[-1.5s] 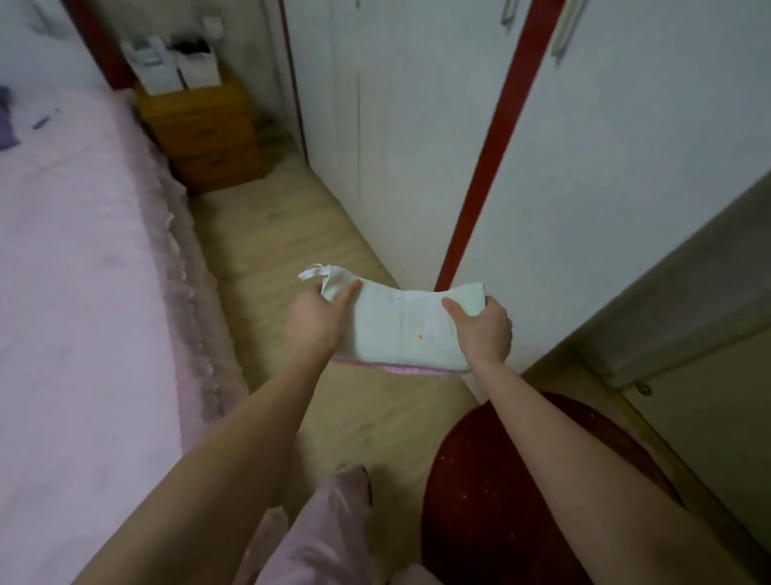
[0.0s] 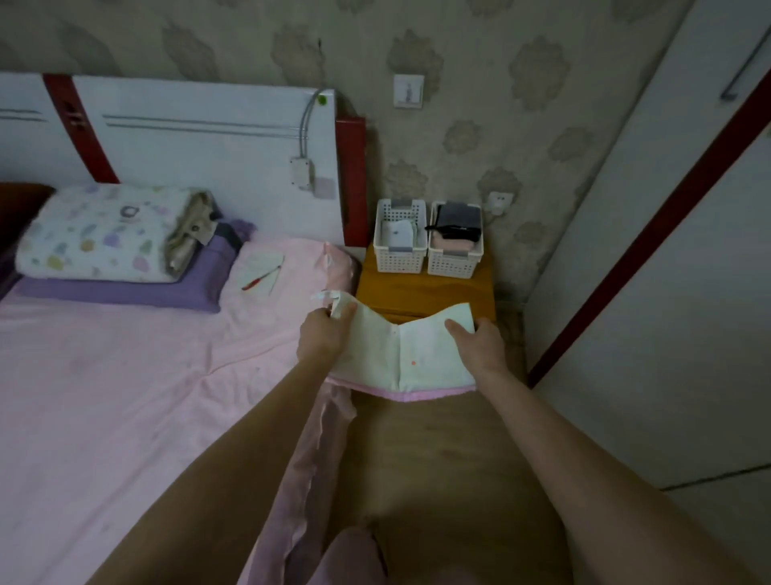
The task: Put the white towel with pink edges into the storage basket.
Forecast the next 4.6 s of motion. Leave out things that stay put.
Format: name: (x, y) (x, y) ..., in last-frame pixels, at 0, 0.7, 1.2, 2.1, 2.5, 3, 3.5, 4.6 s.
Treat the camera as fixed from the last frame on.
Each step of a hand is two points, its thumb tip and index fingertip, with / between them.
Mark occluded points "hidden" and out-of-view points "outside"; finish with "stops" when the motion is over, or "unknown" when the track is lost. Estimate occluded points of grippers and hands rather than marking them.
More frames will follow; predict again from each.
pale white towel with pink underside: (401, 356) (426, 214) (400, 205) (398, 245) (395, 251) (394, 246) (393, 240) (394, 263)
left hand: (349, 298)/(339, 314) (397, 210)/(395, 208) (390, 213)/(388, 218) (383, 259)/(389, 260) (379, 259)/(380, 264) (370, 263)/(370, 261) (370, 257)/(355, 260) (380, 245)/(364, 240)
right hand: (447, 318)/(462, 324) (447, 183)/(449, 182) (406, 179)/(402, 177) (394, 228)/(386, 227) (396, 236)/(388, 229) (394, 272)/(372, 269) (392, 263)/(373, 263) (398, 263)/(391, 245)

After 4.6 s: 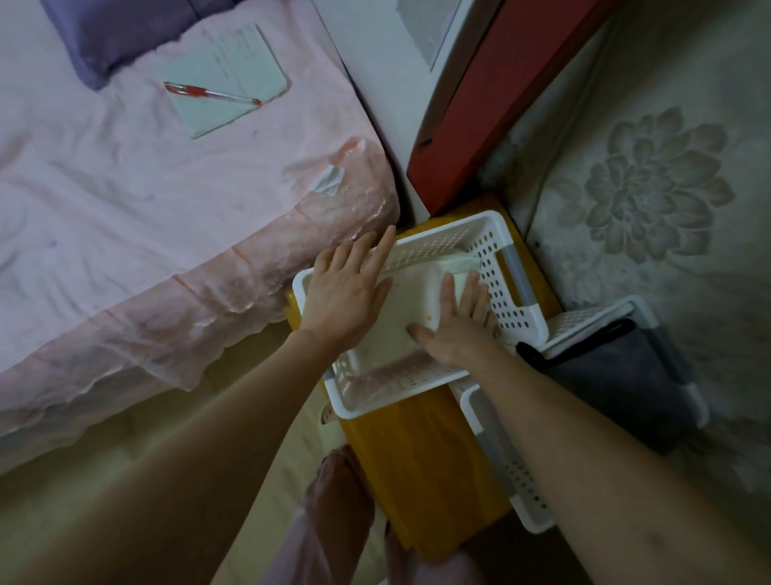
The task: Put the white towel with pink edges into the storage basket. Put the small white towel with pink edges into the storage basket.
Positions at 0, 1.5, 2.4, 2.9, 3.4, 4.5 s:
pale white towel with pink underside: (410, 308) (491, 277) hidden hidden hidden hidden
white perforated storage basket: (419, 314) (507, 276) hidden hidden hidden hidden
left hand: (389, 277)/(384, 229) (404, 271)/(409, 280) unknown
right hand: (405, 325)/(448, 272) (429, 342)/(436, 351) outside unknown

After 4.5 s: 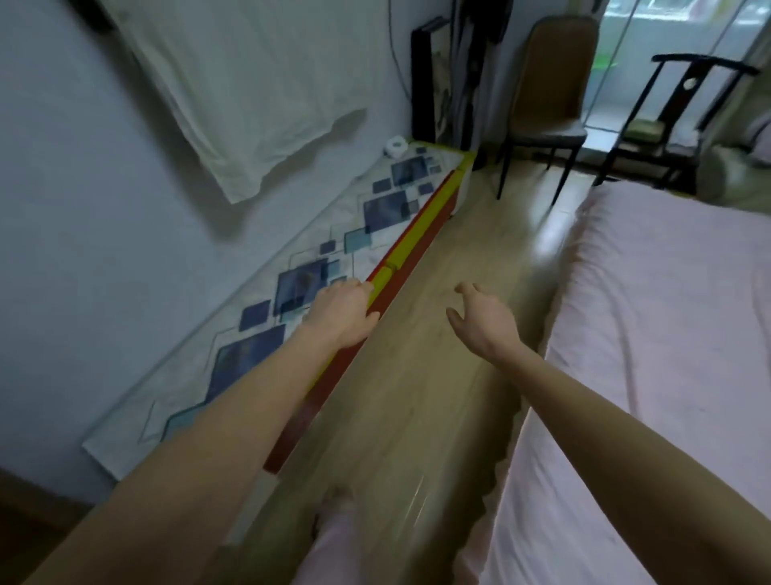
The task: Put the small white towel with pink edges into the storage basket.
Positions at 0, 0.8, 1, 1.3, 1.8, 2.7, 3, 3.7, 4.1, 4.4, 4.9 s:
small white towel with peach-pink edge: (683, 140) (683, 140) (683, 140) (683, 140) (683, 140) (683, 140) (688, 140) (686, 141) (684, 145) (692, 137) (721, 90)
left hand: (379, 309)/(370, 290) (531, 110)/(532, 108) (538, 88)/(538, 88) (557, 72)/(556, 72) (626, 60)/(628, 60) (686, 111)/(691, 109) (682, 137)/(688, 139) (689, 132)/(688, 132) (691, 138)/(677, 142) (701, 127)/(694, 127) (740, 77)/(738, 82)
right hand: (446, 307)/(455, 290) (575, 118)/(587, 114) (579, 95)/(588, 94) (595, 77)/(604, 76) (655, 74)/(661, 77) (699, 120)/(705, 132) (694, 143)/(693, 160) (697, 144)/(708, 147) (694, 147)/(702, 153) (704, 139)/(707, 149) (733, 95)/(728, 106)

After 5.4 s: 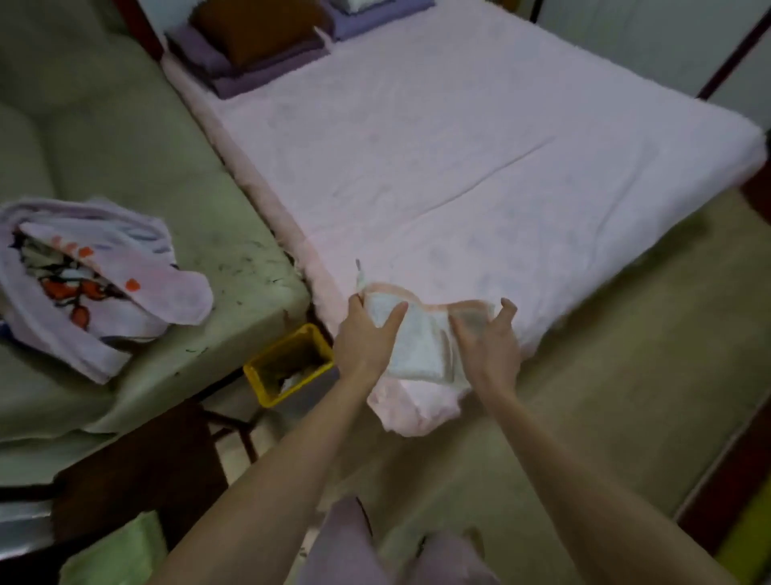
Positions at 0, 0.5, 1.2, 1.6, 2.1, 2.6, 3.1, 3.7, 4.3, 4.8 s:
small white towel with peach-pink edge: (425, 339) (738, 296) outside outside outside outside outside outside outside outside
left hand: (403, 298)/(367, 296) (750, 240)/(696, 226) outside outside outside outside outside outside outside outside
right hand: (459, 311)/(505, 300) outside outside outside outside outside outside outside outside outside

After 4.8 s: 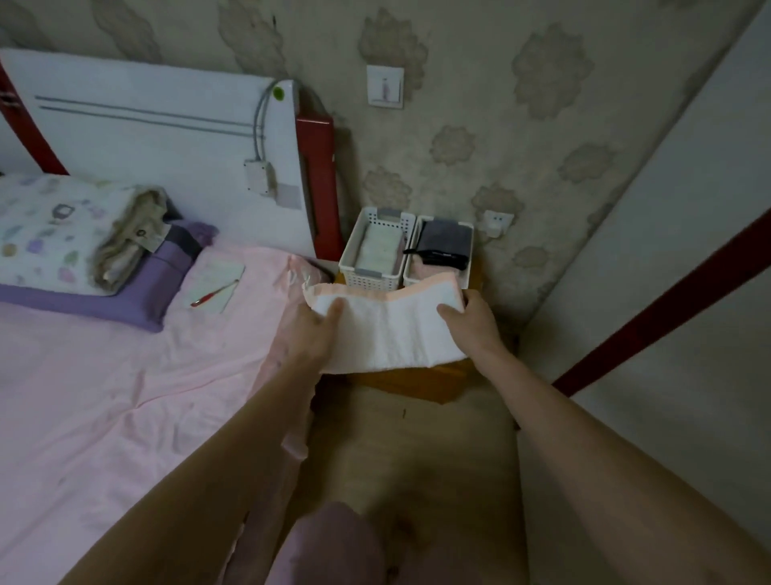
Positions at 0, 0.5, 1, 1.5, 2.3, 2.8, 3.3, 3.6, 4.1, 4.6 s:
small white towel with peach-pink edge: (388, 328) (390, 201) (386, 207) (362, 229) (349, 235) (345, 243) (349, 243) (345, 240) (340, 255) (340, 256)
white perforated storage basket: (377, 251) (377, 251) (377, 251) (377, 251) (377, 251) (377, 251) (377, 251) (358, 284) stops
left hand: (339, 296)/(320, 300) (374, 237)/(361, 245) (370, 256)/(365, 274) (344, 281)/(341, 296) (333, 279)/(311, 289) (352, 279)/(323, 283) (350, 279)/(325, 277) (319, 298)/(315, 301) (319, 301)/(320, 298) (320, 297)/(324, 302)
right hand: (441, 303)/(451, 294) (415, 210)/(419, 202) (390, 226)/(386, 218) (366, 251)/(362, 246) (358, 252)/(352, 239) (354, 273)/(348, 255) (356, 271)/(346, 254) (335, 303)/(315, 292) (335, 313)/(316, 302) (349, 291)/(329, 283)

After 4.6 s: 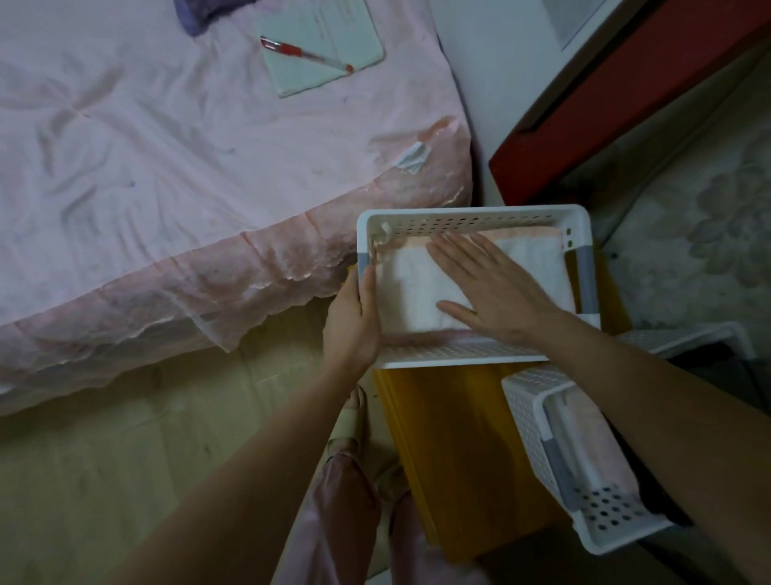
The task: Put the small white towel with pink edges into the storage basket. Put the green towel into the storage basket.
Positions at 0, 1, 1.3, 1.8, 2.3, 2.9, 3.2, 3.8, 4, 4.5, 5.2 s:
small white towel with peach-pink edge: (458, 286) (500, 279) (591, 315) (591, 315) (591, 315) hidden hidden hidden hidden hidden hidden
white perforated storage basket: (477, 287) (468, 287) (474, 288) (529, 277) (581, 276) hidden hidden hidden hidden hidden hidden
left hand: (371, 266)/(383, 265) (456, 256)/(444, 202) (372, 252)/(353, 223) (428, 308)/(424, 304) (459, 304)/(443, 304) unknown
right hand: (435, 297)/(433, 243) (484, 275)/(525, 233) (424, 353)/(437, 313) (450, 365)/(464, 381) (516, 368)/(519, 374) outside unknown

